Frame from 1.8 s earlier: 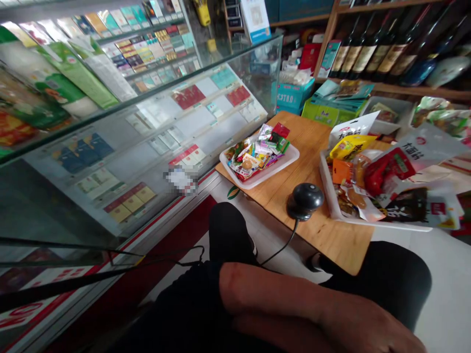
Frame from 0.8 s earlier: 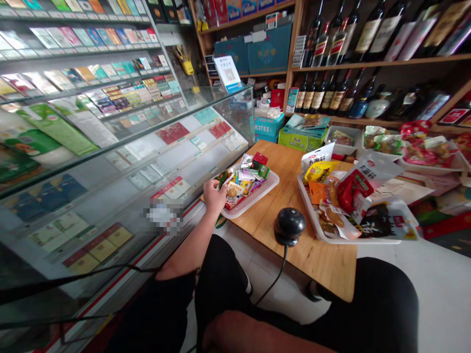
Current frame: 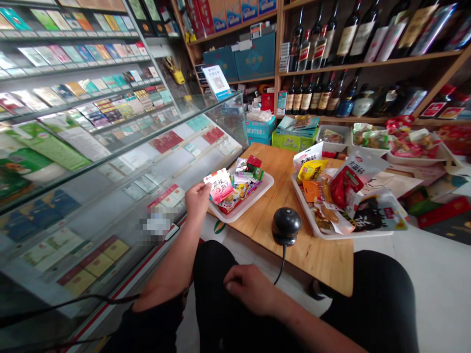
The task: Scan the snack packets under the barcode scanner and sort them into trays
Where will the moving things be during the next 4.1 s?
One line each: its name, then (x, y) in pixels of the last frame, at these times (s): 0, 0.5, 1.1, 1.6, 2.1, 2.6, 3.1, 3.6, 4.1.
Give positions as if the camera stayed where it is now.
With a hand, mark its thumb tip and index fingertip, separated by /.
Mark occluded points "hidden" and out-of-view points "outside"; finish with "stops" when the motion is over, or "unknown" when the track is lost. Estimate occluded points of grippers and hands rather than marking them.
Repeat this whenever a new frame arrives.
white and red snack pouch: (219, 184) (250, 215) (274, 212) (263, 207) (278, 189) (284, 193) (284, 195) (288, 189) (322, 176)
left hand: (211, 184)/(212, 187) (242, 209)/(239, 211) (272, 226)/(266, 216) (257, 215)/(259, 212) (269, 194)/(269, 193) (275, 192)/(276, 194) (276, 194)/(276, 197) (279, 189)/(280, 191) (309, 176)/(307, 178)
right hand: (233, 287)/(226, 290) (265, 228)/(265, 223) (286, 224)/(280, 225) (275, 227)/(269, 221) (292, 192)/(291, 197) (298, 196)/(293, 198) (297, 198)/(292, 200) (301, 193)/(298, 194) (340, 178)/(340, 183)

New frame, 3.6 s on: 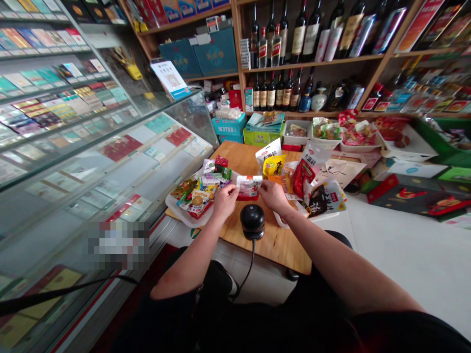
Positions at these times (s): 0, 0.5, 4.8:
white and red snack pouch: (249, 187) (274, 172) hidden
clear wrapped pastry packet: (199, 198) (199, 198) (212, 193)
left hand: (239, 188)/(241, 190) (263, 173)/(262, 175) (202, 196)/(209, 191)
right hand: (261, 189)/(258, 190) (289, 172)/(289, 177) (216, 193)/(220, 193)

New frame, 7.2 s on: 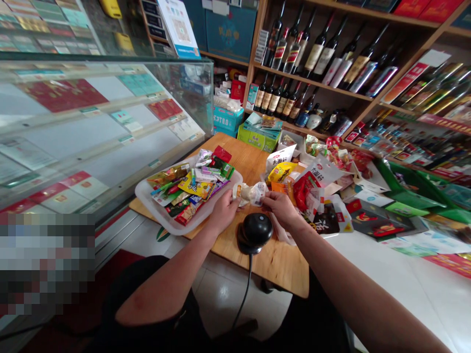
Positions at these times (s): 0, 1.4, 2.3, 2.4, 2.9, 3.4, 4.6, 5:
clear wrapped pastry packet: (250, 194) (293, 225) (297, 221) stops
long red snack stick packet: hidden hidden (212, 201) (212, 201) (212, 201) (207, 202) (185, 215) (219, 220)
left hand: (244, 198)/(243, 196) (303, 215)/(308, 220) (284, 278)/(288, 278) (268, 272)/(271, 274) (221, 238)/(220, 241) (190, 218)/(188, 215) (138, 219)/(139, 221) (179, 224)/(184, 218)
right hand: (260, 199)/(260, 201) (315, 240)/(312, 237) (300, 286)/(293, 287) (289, 300)/(283, 304) (256, 330)/(253, 338) (242, 319)/(237, 327) (254, 255)/(248, 254) (273, 207)/(264, 208)

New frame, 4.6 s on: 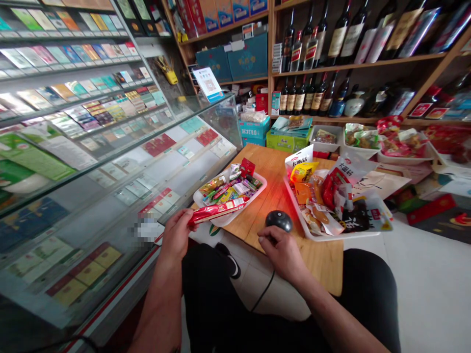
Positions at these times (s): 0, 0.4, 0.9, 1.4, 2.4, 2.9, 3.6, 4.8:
long red snack stick packet: (219, 210) (239, 213) (259, 204) (261, 199) (262, 196) (281, 194) (323, 201) (321, 193)
left hand: (193, 210)/(195, 213) (211, 212)/(215, 210) (238, 201)/(236, 196) (245, 198)/(241, 193) (247, 195)/(240, 188) (264, 190)/(257, 179) (328, 180)/(326, 164) (246, 146)/(245, 146)
right hand: (262, 237)/(259, 237) (275, 202)/(271, 204) (296, 202)/(291, 205) (292, 202)/(287, 203) (293, 197)/(289, 202) (316, 201)/(318, 201) (341, 224)/(344, 224) outside

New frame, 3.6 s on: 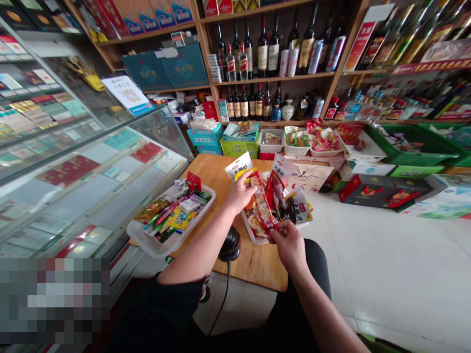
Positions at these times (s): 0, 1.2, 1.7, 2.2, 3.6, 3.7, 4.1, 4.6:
long red snack stick packet: (261, 205) (262, 194) stops
green and white snack packet: hidden hidden hidden hidden (177, 228) (181, 229) (192, 218) (209, 208)
left hand: (257, 187)/(255, 172) (173, 164)/(170, 165) (133, 189)/(134, 190) (145, 225)/(146, 226) (169, 240)/(175, 246) (172, 239)/(177, 245) (182, 227)/(184, 234) (199, 213)/(204, 214)

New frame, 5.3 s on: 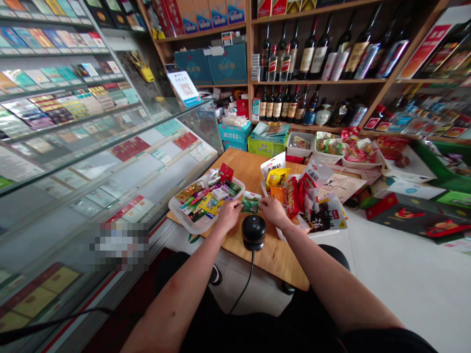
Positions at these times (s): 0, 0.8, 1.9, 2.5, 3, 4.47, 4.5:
green and white snack packet: (252, 202) (262, 194) (345, 199) (343, 206) hidden hidden hidden
left hand: (243, 205)/(245, 205) (252, 198)/(254, 196) (331, 195)/(333, 195) (335, 199)/(338, 199) (323, 215)/(328, 213) (219, 198)/(218, 191) (219, 198)/(219, 191)
right hand: (260, 205)/(259, 210) (270, 198)/(271, 200) (349, 209)/(350, 211) (350, 212)/(349, 207) (340, 215)/(335, 214) (233, 203)/(231, 207) (232, 204)/(231, 208)

